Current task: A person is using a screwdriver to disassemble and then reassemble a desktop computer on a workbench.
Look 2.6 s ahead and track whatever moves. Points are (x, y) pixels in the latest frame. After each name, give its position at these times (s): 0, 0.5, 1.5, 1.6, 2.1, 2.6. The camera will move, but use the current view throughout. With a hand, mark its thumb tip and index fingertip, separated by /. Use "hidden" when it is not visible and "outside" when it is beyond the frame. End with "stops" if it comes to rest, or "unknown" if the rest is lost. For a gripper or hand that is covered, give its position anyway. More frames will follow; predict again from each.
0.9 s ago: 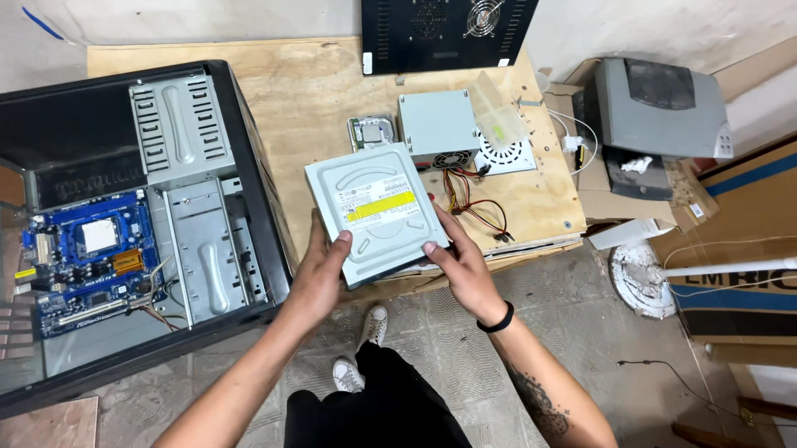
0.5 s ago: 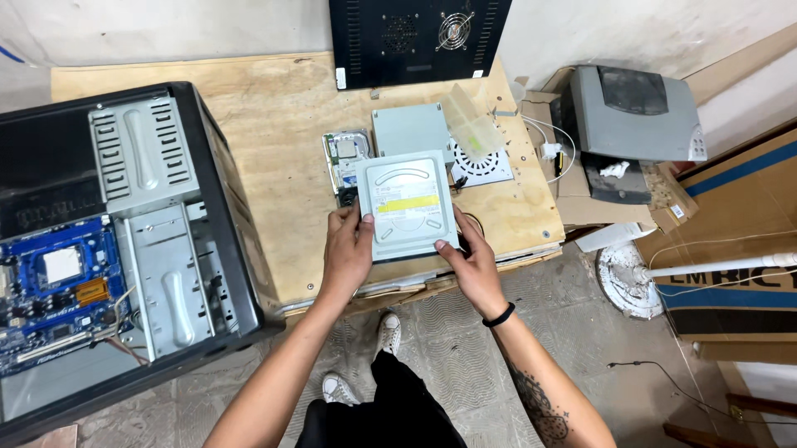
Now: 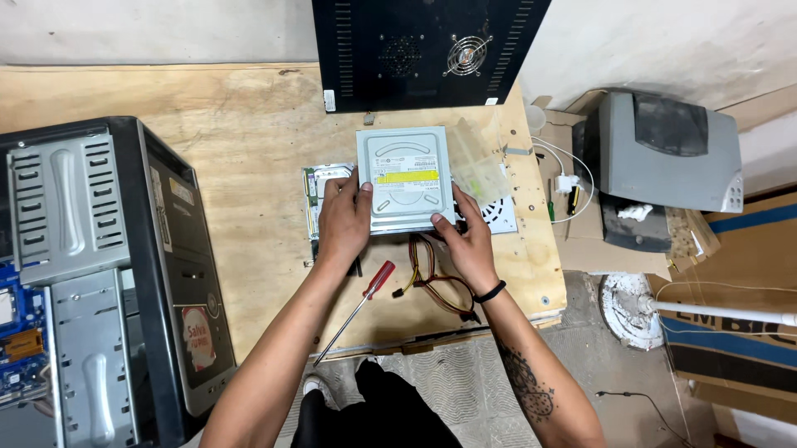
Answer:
bundle of multicolored power supply cables: (435, 280) (435, 280) (445, 244) (448, 236) (443, 240) (446, 246)
left hand: (366, 185)/(357, 171) (362, 181)/(341, 164) (341, 334)/(335, 309) (341, 339)/(336, 314) (348, 338)/(346, 316) (353, 347)/(353, 326)
right hand: (436, 214)/(452, 182) (454, 226)/(459, 204) (476, 209)/(467, 197) (478, 196)/(472, 185) (469, 202)/(451, 195) (491, 205)/(475, 186)

